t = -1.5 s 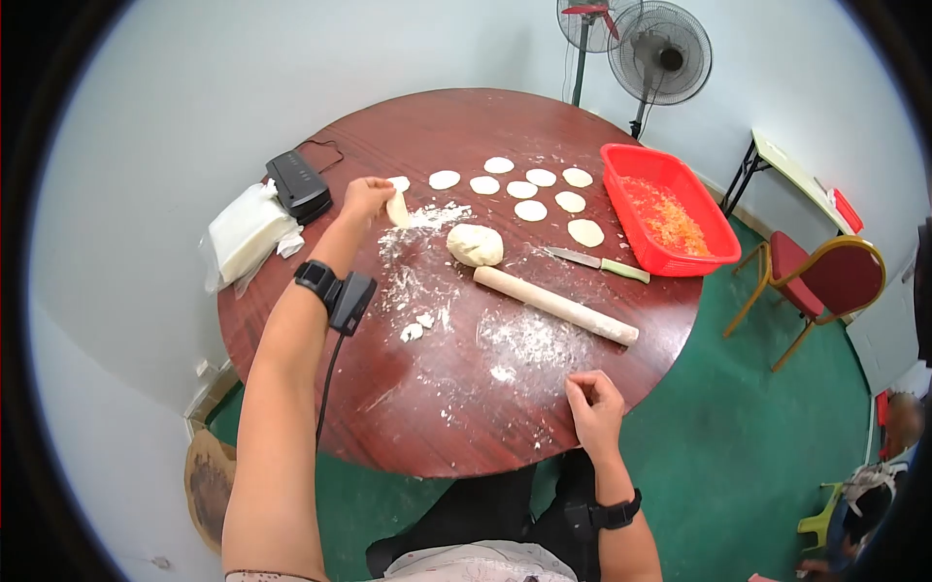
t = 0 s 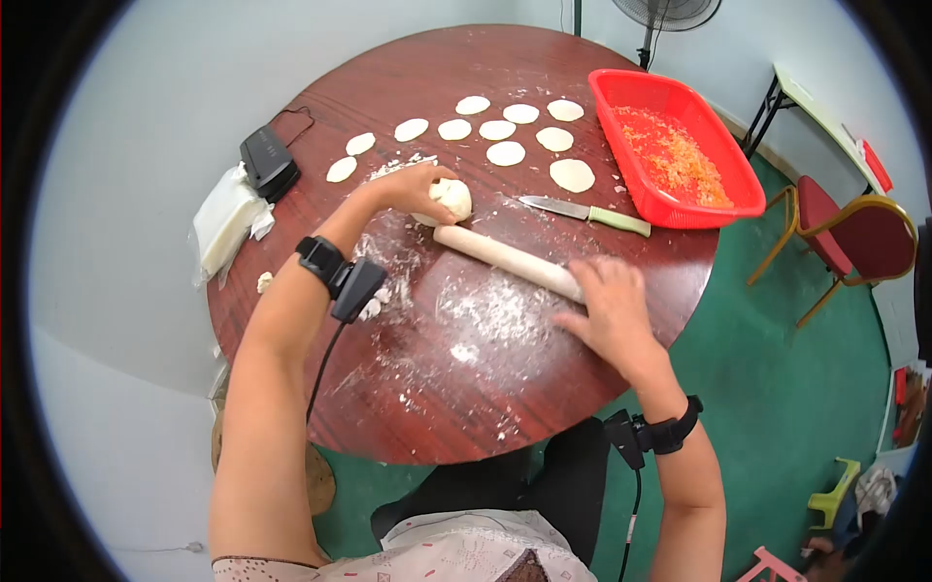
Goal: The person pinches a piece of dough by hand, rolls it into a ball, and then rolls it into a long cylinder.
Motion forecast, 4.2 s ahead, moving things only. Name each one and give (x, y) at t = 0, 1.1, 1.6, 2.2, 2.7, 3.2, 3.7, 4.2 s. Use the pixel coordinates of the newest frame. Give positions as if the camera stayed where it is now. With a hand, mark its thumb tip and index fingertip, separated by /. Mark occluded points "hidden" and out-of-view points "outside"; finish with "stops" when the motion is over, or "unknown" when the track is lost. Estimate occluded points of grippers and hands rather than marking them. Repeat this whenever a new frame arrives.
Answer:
large dough lump: (449, 201) (503, 281) (571, 269) (590, 261) (601, 199) (588, 257) (579, 226) (574, 316)
wooden rolling pin: (524, 266) (577, 227) stops
left hand: (448, 223)/(454, 181) (479, 217)/(496, 245) (620, 269)/(541, 211) (568, 190)/(569, 218) (598, 137)/(581, 156) (553, 145)/(553, 177) (679, 261)/(559, 183) (626, 348)/(577, 329)
right hand: (565, 304)/(578, 258) (487, 212)/(508, 210) (558, 197)/(565, 211) (652, 152)/(616, 174) (642, 147)/(655, 145) (586, 128)/(573, 152) (599, 126)/(583, 152) (711, 295)/(632, 134)

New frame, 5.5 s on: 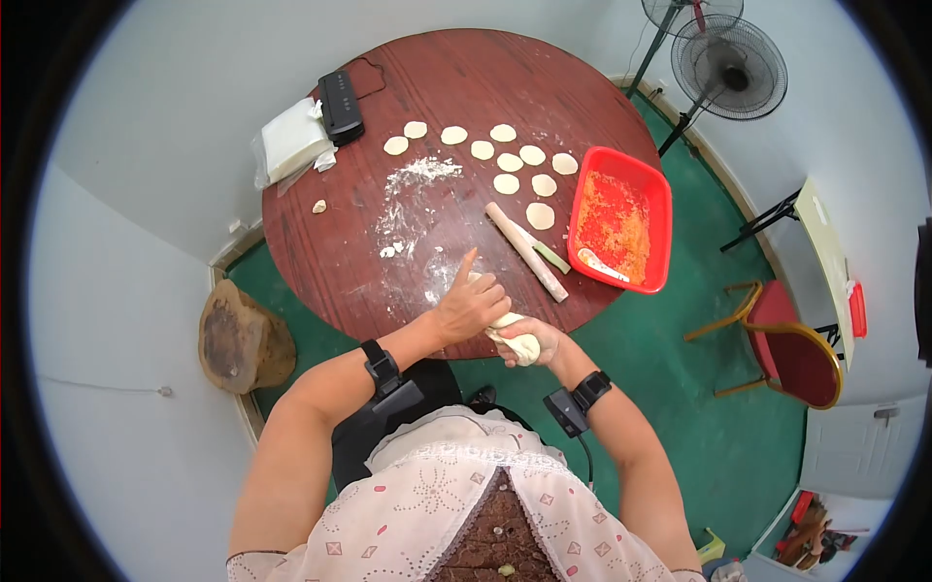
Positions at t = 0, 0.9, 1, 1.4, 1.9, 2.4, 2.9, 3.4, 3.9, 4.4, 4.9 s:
large dough lump: (486, 308) (450, 325) (452, 325) (460, 296) (436, 232) (419, 174) (449, 182) stops
smaller dough piece: (520, 342) (496, 319) (496, 324) (502, 334) (465, 271) (474, 256) (486, 297) (495, 290) (474, 279) (464, 281) (460, 302)
left hand: (501, 307)/(498, 306) (477, 340)/(465, 326) (471, 338)/(464, 326) (480, 305)/(492, 294) (450, 253)/(447, 247) (446, 182)/(439, 176) (477, 182)/(481, 171) (467, 158)/(456, 137) (458, 264)/(477, 281) (458, 258)/(469, 262) (461, 278)/(472, 281)
right hand: (503, 331)/(493, 335) (489, 326)/(493, 317) (493, 334)/(498, 328) (481, 318)/(484, 337) (468, 246)/(444, 259) (493, 233)/(446, 248) (497, 276)/(480, 277) (519, 271)/(496, 273) (491, 253)/(477, 254) (469, 256)/(474, 239) (464, 273)/(464, 264)

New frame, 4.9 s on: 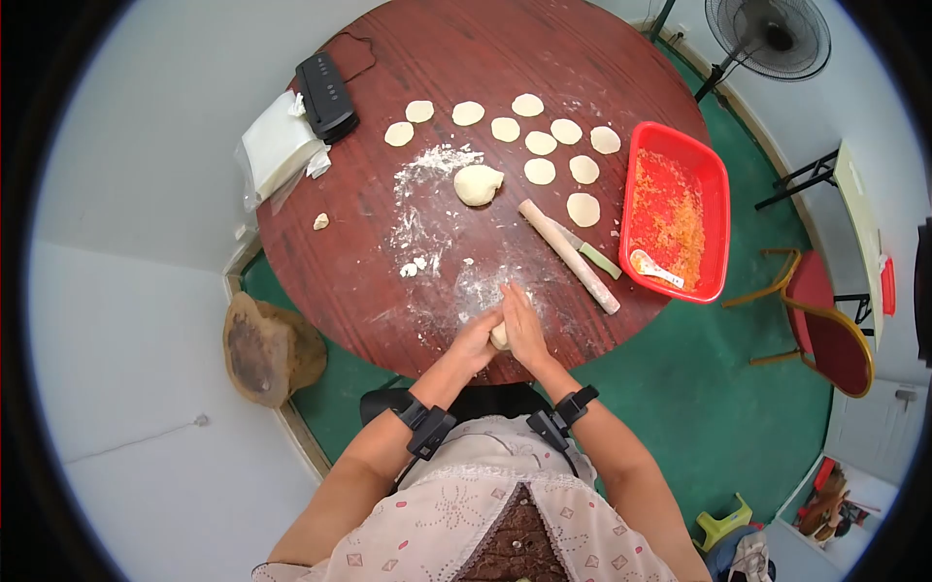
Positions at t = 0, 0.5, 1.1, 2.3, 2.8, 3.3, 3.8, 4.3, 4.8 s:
smaller dough piece: (501, 333) (495, 296) (497, 292) (491, 306) hidden hidden hidden (494, 316) (499, 335)
left hand: (500, 305)/(512, 304) (487, 281)/(480, 258) (500, 269)/(483, 238) (496, 321)/(489, 275) (498, 281)/(489, 241) (498, 283)/(490, 240) (498, 300)/(494, 259) (511, 349)/(500, 299) (517, 383)/(505, 328)
right hand: (504, 303)/(502, 286) (493, 278)/(502, 250) (493, 273)/(509, 241) (476, 323)/(497, 277) (475, 274)/(497, 237) (474, 269)/(499, 236) (473, 288)/(496, 249) (480, 330)/(501, 290) (492, 360)/(511, 320)

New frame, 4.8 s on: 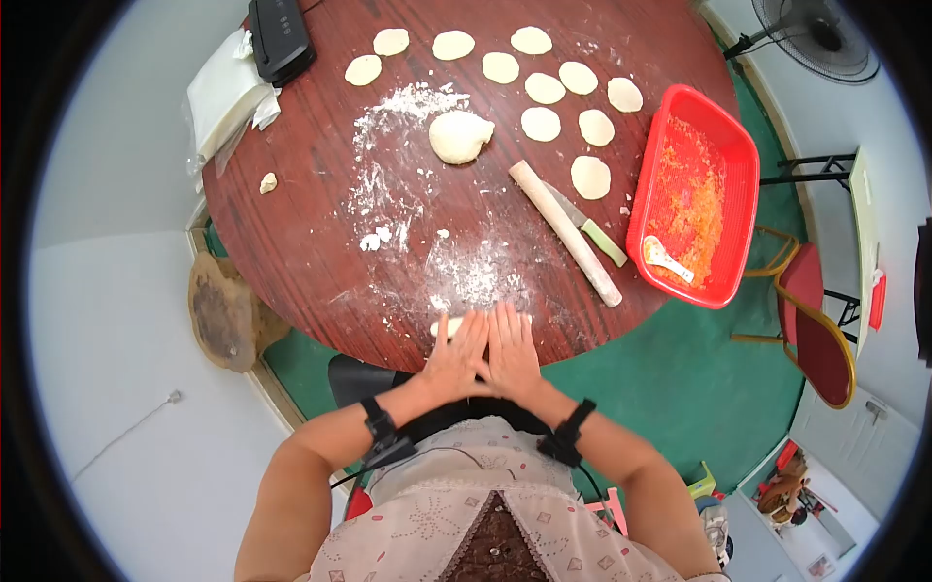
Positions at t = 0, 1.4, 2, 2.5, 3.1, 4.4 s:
smaller dough piece: (478, 326) (479, 270) (472, 271) (473, 279) (477, 277) (469, 276)
left hand: (497, 381)/(485, 317) (496, 283)/(472, 210) (486, 274)/(457, 206) (477, 278)/(457, 222) (479, 267)/(459, 213) (463, 316)/(428, 232)
right hand: (469, 356)/(494, 309) (458, 235)/(492, 193) (446, 238)/(482, 195) (447, 254)/(482, 211) (449, 244)/(485, 201) (493, 241)/(525, 200)

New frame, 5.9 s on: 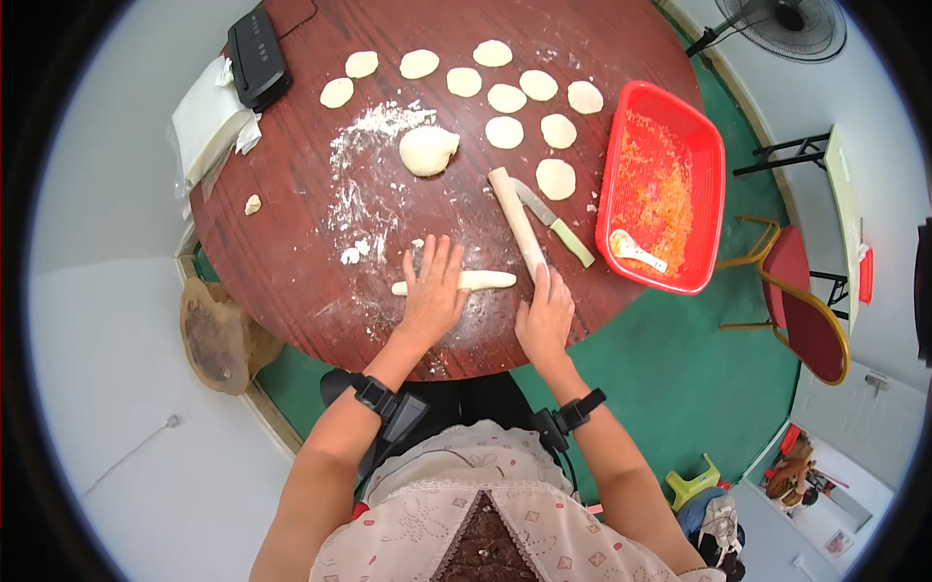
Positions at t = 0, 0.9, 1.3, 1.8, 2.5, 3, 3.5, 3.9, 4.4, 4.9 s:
smaller dough piece: (456, 282) (440, 288) (458, 288) (440, 286) (445, 282) (448, 279) (445, 278) (445, 306) (443, 290) (441, 284)
wooden rolling pin: (524, 239) (329, 169) (310, 149) (299, 174) stops
left hand: (463, 289)/(456, 248) (463, 290)/(463, 268) (469, 317)/(475, 299) (430, 318)/(413, 260) (318, 189)/(283, 178) (320, 191)/(288, 181) (309, 205)/(280, 197) (311, 208)/(282, 196) (318, 217)/(292, 206) (305, 220)/(279, 208)
right hand: (530, 296)/(551, 263) (370, 199)/(360, 167) (336, 178)/(337, 150) (473, 232)/(491, 207) unknown

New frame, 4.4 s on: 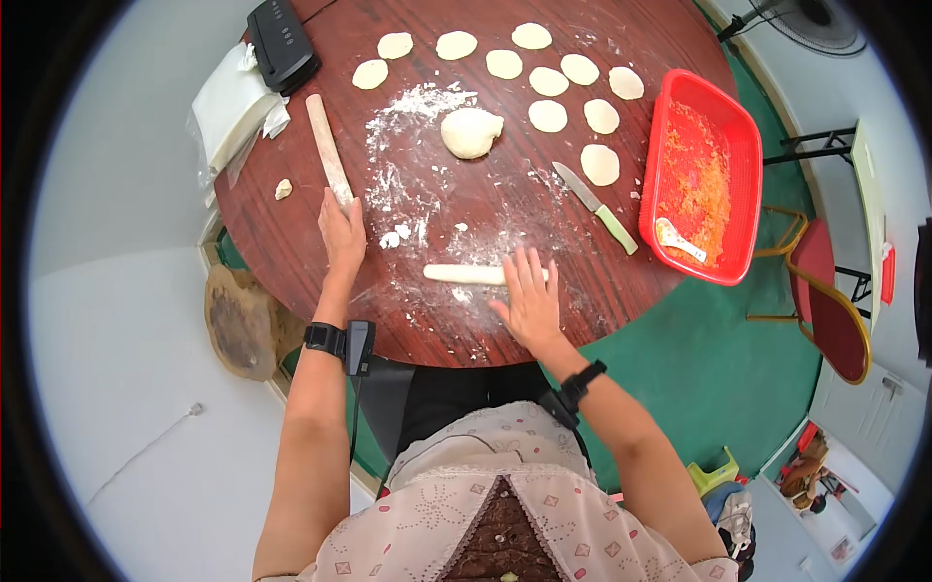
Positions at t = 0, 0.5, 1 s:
right hand: (492, 301)/(509, 258) (497, 297)/(514, 250) (409, 293)/(416, 245)

